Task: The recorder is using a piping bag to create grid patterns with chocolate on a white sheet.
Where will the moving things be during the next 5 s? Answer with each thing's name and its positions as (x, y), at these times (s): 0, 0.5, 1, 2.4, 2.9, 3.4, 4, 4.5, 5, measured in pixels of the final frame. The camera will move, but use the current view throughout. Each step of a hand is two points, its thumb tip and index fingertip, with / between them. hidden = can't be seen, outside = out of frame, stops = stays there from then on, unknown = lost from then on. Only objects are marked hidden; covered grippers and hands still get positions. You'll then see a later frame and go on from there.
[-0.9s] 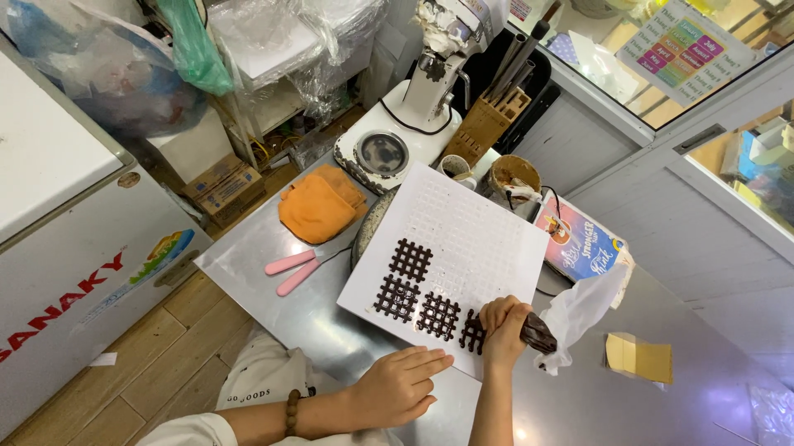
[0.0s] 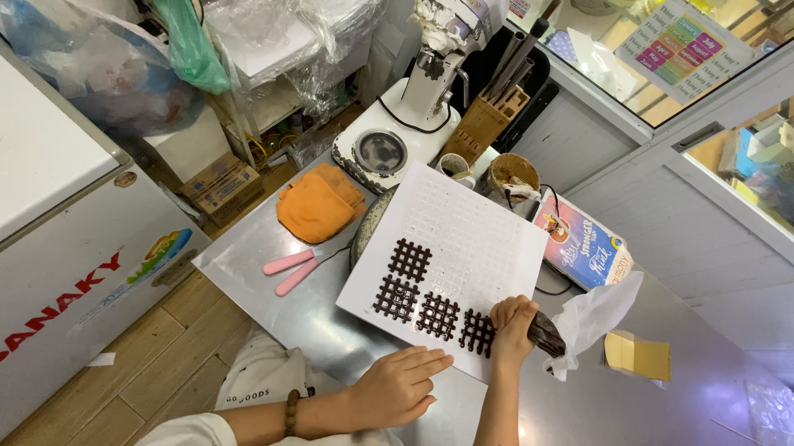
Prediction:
piping bag of chocolate: (555, 334) (570, 345) (581, 349) (546, 340) (547, 342) (546, 359) (541, 361) (558, 368) (573, 377)
right hand: (537, 305)/(512, 323) (558, 315)/(532, 331) (579, 329)/(540, 337) (535, 318)/(504, 332) (537, 320)/(506, 334) (541, 340)/(505, 351) (531, 343)/(499, 355) (545, 350)/(515, 361) (562, 355)/(531, 367)

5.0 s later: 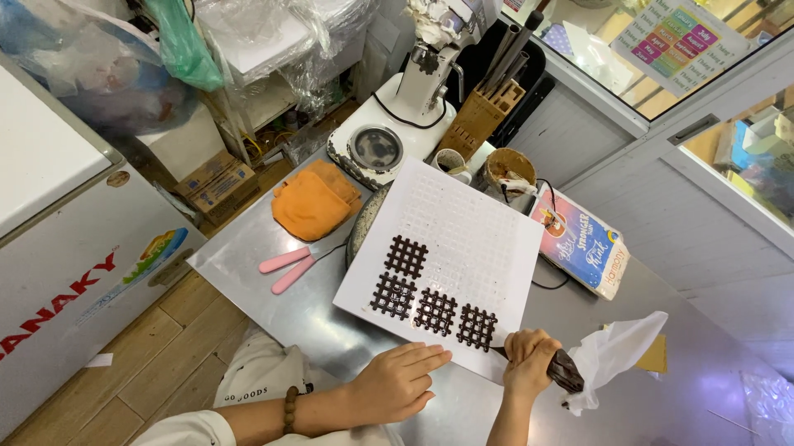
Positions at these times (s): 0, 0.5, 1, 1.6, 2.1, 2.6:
piping bag of chocolate: (571, 368) (574, 362) (579, 362) (574, 353) (583, 358) (553, 341)
right hand: (560, 347)/(529, 359) (571, 343)/(533, 352) (574, 341)/(536, 350) (570, 329)/(533, 339) (587, 339)/(542, 344) (551, 320)/(512, 334)

